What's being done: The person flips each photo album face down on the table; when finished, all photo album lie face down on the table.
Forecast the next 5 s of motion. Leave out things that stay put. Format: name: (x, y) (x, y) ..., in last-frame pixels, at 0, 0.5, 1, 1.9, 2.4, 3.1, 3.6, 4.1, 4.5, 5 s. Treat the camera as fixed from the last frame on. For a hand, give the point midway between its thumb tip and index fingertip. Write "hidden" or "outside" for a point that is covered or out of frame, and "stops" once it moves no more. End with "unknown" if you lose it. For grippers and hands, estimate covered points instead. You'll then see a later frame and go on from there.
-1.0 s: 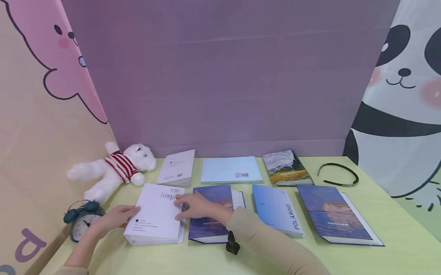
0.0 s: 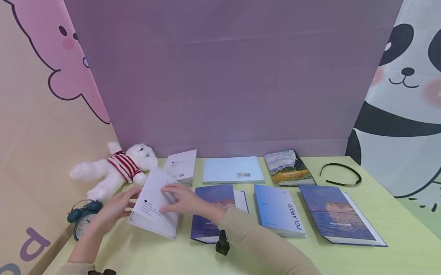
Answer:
large white photo album: (155, 202) (152, 200) (153, 198) (166, 204) (157, 213) stops
left hand: (156, 189) (153, 181) (156, 181) (176, 199) (170, 206) (167, 206) (172, 201) (188, 186) (200, 191) (206, 195)
right hand: (172, 197) (169, 190) (172, 185) (189, 192) (185, 204) (186, 203) (189, 200) (208, 188) (224, 188) (238, 197)

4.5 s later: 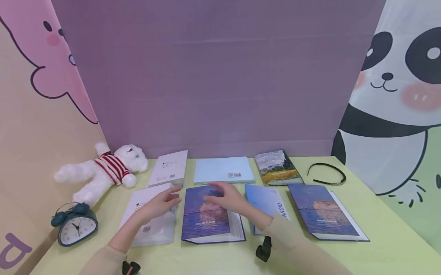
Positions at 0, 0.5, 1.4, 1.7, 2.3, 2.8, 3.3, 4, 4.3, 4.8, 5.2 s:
purple seascape photo album: (208, 213) (209, 214) (208, 212) (205, 205) (205, 203) (201, 199) (202, 198) (217, 200) (215, 210) (211, 213) (210, 214)
left hand: (191, 191) (197, 195) (200, 195) (199, 183) (198, 181) (199, 178) (205, 182) (214, 196) (214, 205) (211, 204) (210, 203)
right hand: (215, 189) (229, 197) (228, 200) (225, 196) (213, 195) (212, 183) (214, 182) (228, 179) (233, 190) (234, 198) (231, 204)

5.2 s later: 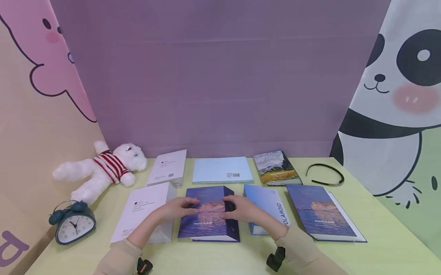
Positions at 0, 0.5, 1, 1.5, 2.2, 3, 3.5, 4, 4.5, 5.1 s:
blue Polaroid photo album: (267, 209) (267, 209) (267, 209) (267, 209) (267, 209) (264, 205) (264, 204) (260, 201) (267, 201) (272, 207)
left hand: (209, 203) (208, 203) (217, 199) (241, 196) (256, 204) (257, 198) (254, 196) (255, 192) (263, 193) (269, 206)
right hand: (230, 204) (230, 203) (240, 193) (260, 193) (276, 204) (275, 201) (268, 195) (268, 188) (276, 182) (283, 184)

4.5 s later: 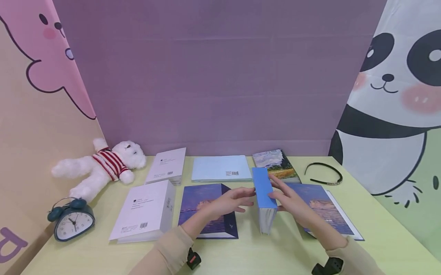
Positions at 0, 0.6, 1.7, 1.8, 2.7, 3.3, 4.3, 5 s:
blue Polaroid photo album: (265, 199) (270, 205) (264, 209) stops
left hand: (261, 192) (267, 205) (261, 207) (261, 208) (264, 201) (287, 190) (308, 195) (303, 188)
right hand: (275, 181) (282, 183) (282, 198) (282, 198) (285, 195) (305, 184) (327, 202) (330, 198)

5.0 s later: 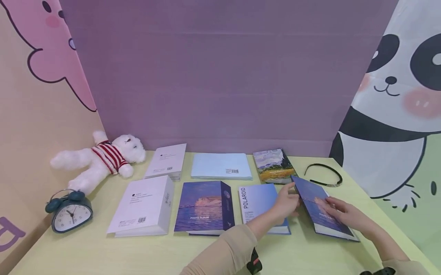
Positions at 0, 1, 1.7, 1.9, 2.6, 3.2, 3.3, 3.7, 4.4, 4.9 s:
purple seascape photo album: (322, 209) (317, 202) (321, 199) (321, 199) (325, 196) (327, 205) (327, 206) (326, 208) stops
left hand: (302, 189) (304, 190) (310, 193) (312, 194) (318, 199) (319, 208) (320, 209) (321, 215) (321, 209) (321, 207)
right hand: (329, 200) (319, 192) (328, 185) (329, 184) (345, 177) (346, 190) (346, 191) (346, 200) (343, 205) (341, 205)

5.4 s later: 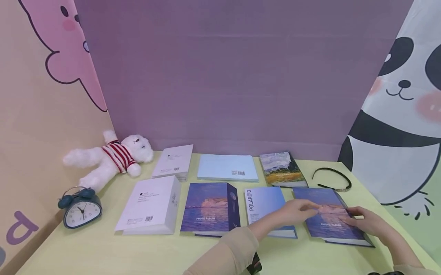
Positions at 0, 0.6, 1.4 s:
left hand: (324, 206) (298, 195) (209, 157)

